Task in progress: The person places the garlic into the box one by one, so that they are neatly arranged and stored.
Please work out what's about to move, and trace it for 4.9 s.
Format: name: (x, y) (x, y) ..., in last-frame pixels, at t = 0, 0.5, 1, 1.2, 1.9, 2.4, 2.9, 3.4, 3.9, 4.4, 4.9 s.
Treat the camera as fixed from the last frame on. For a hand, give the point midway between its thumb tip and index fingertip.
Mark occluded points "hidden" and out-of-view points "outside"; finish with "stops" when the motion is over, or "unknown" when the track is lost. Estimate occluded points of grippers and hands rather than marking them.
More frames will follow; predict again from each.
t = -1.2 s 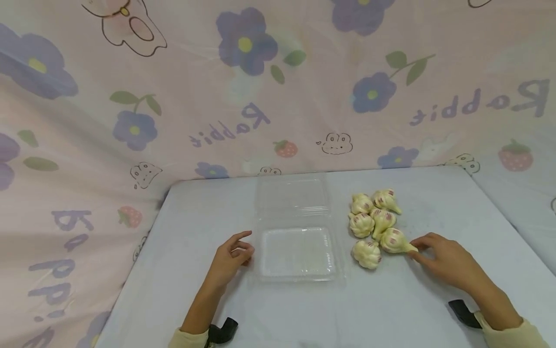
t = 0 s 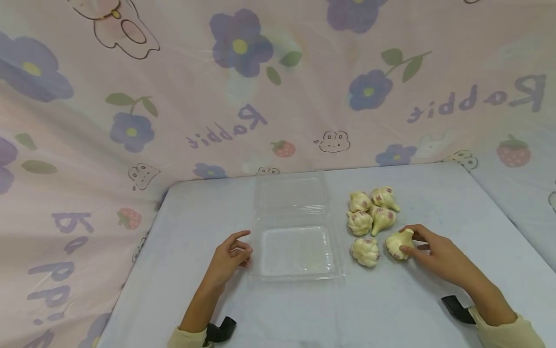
garlic bulb: (399, 246) (395, 245) (393, 243) (393, 242) (395, 230) (390, 222) (366, 215) (326, 214) (299, 214) (283, 219) (277, 221)
right hand: (404, 242) (400, 247) (401, 247) (401, 246) (403, 234) (398, 226) (374, 217) (330, 215) (302, 215) (285, 219) (279, 221)

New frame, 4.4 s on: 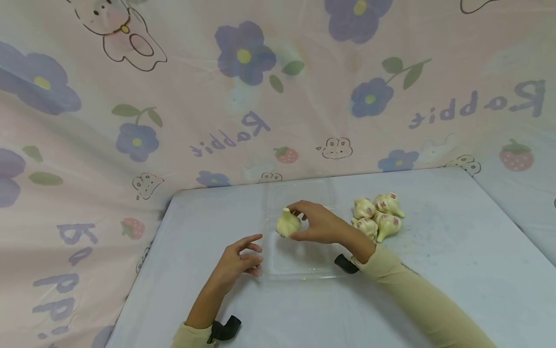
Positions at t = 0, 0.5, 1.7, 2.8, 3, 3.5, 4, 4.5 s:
garlic bulb: (288, 224) (281, 226) (280, 234) stops
right hand: (290, 224) (284, 226) (282, 236) (292, 233) (304, 231) (356, 229) (385, 250) (386, 261)

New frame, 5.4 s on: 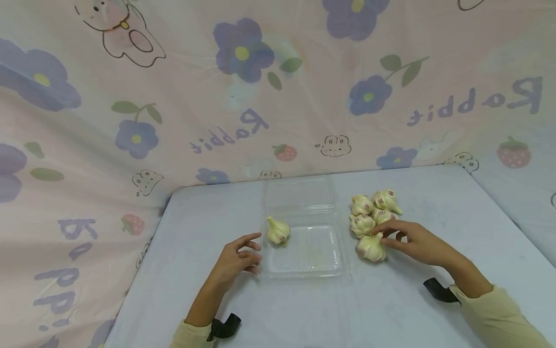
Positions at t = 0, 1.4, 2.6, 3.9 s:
garlic bulb: (372, 248) (372, 251) (363, 254) (363, 255)
right hand: (382, 238) (373, 253) (366, 256) (368, 260)

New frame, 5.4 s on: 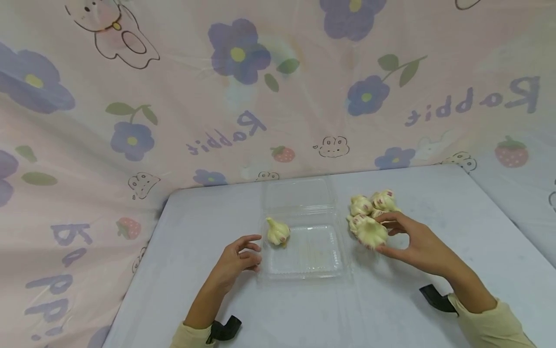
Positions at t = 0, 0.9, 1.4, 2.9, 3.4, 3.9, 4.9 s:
garlic bulb: (372, 234) (368, 229) (356, 229) (313, 230) (304, 227) (302, 230) (301, 232)
right hand: (379, 236) (376, 232) (364, 230) (315, 232) (308, 230) stops

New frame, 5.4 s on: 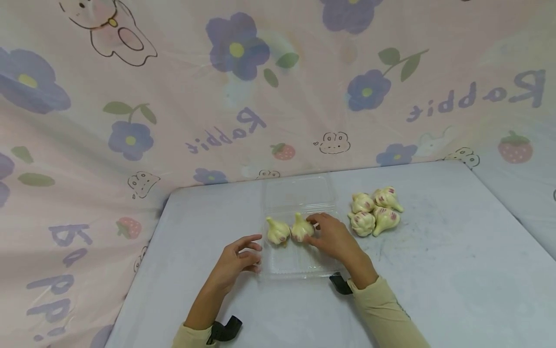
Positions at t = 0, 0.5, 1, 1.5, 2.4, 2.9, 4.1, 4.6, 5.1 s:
right hand: (309, 231) (315, 229) (347, 219) (393, 215) (394, 217) (397, 217) (393, 224) stops

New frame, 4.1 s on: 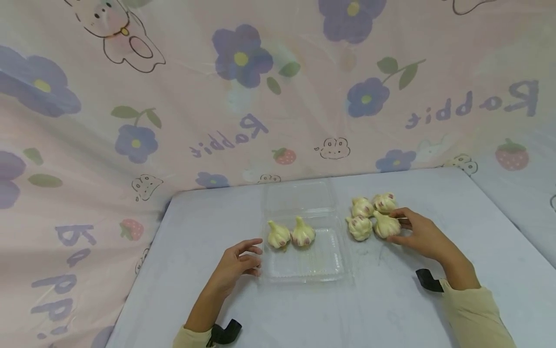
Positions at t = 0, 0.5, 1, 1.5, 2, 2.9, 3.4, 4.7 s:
garlic bulb: (387, 226) (387, 228) (386, 228) (386, 227) (386, 221) (387, 216) (386, 215) (373, 217)
right hand: (392, 228) (392, 231) (392, 231) (392, 230) (395, 224) (395, 220) (396, 219) (383, 221)

